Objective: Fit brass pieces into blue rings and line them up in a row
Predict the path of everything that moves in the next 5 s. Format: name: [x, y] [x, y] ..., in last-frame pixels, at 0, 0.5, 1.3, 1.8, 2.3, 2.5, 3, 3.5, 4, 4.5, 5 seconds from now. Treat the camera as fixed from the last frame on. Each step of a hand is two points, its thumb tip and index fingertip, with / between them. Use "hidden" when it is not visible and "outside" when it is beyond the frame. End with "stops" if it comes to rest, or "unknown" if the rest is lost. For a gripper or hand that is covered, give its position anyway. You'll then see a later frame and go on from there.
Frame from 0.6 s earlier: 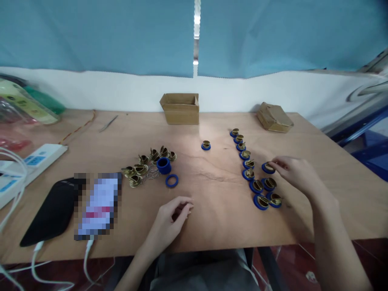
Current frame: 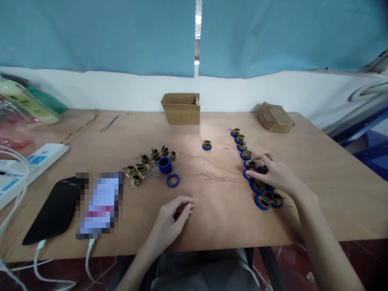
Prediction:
blue plastic ring: [173, 180] [173, 180] [173, 180] [173, 181] [176, 180] [178, 177] [186, 169] [210, 187] [193, 209] [195, 198] [194, 196]
round brass piece: [136, 180] [136, 180] [136, 180] [136, 180] [137, 179] [136, 179] [131, 184] [193, 206] [194, 208] [196, 199] [194, 197]
left hand: [191, 205]/[195, 204] [190, 205]/[194, 205] [191, 205]/[195, 205] [188, 206]/[193, 207] [140, 186]/[140, 175] [140, 185]/[141, 176] [133, 187]/[133, 179] [194, 208]/[195, 199] [200, 211]/[197, 203] [194, 204]/[193, 190] [190, 197]/[190, 190]
right hand: [249, 170]/[254, 161] [248, 171]/[249, 160] [250, 168]/[249, 155] [184, 188]/[178, 185] [178, 186]/[174, 185] [181, 184]/[176, 182] [191, 175]/[186, 175] [210, 176]/[208, 184] [190, 198]/[192, 203] [194, 190]/[195, 193] [197, 189]/[193, 190]

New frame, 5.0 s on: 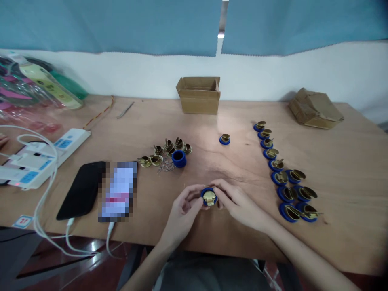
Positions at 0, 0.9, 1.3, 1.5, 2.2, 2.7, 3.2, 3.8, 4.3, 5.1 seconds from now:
blue plastic ring: [209, 196] [210, 196] [211, 197] [211, 200] [206, 197] [192, 196] [134, 184] [136, 190] [199, 206] [205, 203]
round brass piece: [209, 198] [210, 197] [211, 198] [211, 200] [206, 194] [192, 195] [134, 184] [136, 190] [199, 204] [207, 202]
thin wire spring clip: hidden hidden hidden hidden hidden hidden hidden [163, 171] [220, 190] [218, 186]
left hand: [205, 198]/[205, 188] [207, 199]/[203, 188] [209, 201]/[205, 189] [208, 199]/[210, 192] [207, 200]/[205, 190] [201, 199]/[187, 189] [153, 188]/[124, 175] [152, 196]/[129, 179] [207, 212]/[199, 195] [212, 210]/[206, 194]
right hand: [214, 189]/[208, 189] [217, 198]/[210, 184] [219, 201]/[209, 187] [218, 199]/[206, 194] [216, 198]/[212, 198] [213, 189]/[210, 191] [169, 174]/[170, 167] [170, 179]/[166, 171] [221, 195]/[224, 192] [219, 192]/[221, 191]

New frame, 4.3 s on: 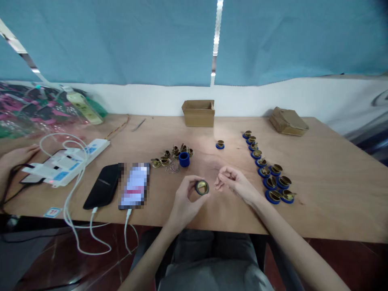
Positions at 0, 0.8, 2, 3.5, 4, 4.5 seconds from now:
round brass piece: [202, 188] [207, 190] stops
thin wire spring clip: [216, 175] [216, 176] [214, 184] [218, 189] stops
left hand: [208, 194]/[201, 181] [211, 196]/[206, 184] [212, 198]/[209, 185] stops
right hand: [217, 177]/[220, 178] [216, 179]/[218, 181] [214, 180]/[215, 186] unknown

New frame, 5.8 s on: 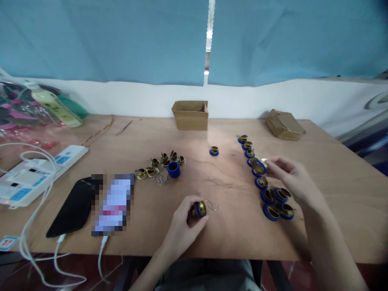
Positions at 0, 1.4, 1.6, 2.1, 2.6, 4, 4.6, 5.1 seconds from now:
blue plastic ring: [199, 209] [193, 202] [193, 202] [190, 199] [192, 199] [197, 206] [263, 159] [269, 171]
round brass piece: [201, 209] [193, 202] [193, 202] [190, 199] [192, 199] [197, 204] [263, 157] [269, 169]
thin wire spring clip: [212, 206] [206, 201] [205, 199] [200, 185] [193, 182] hidden hidden hidden
left hand: [202, 216]/[202, 203] [198, 208]/[192, 196] [198, 208]/[192, 196] [196, 206]/[188, 193] [197, 207]/[188, 194] [198, 210]/[195, 192] [198, 210]/[204, 208] [198, 210]/[204, 208]
right hand: [264, 161]/[264, 165] [212, 211]/[213, 204] [205, 204]/[211, 199] [203, 186]/[202, 190] [199, 186]/[197, 182] [197, 207]/[198, 205] [265, 156]/[265, 159] [271, 165]/[274, 169]

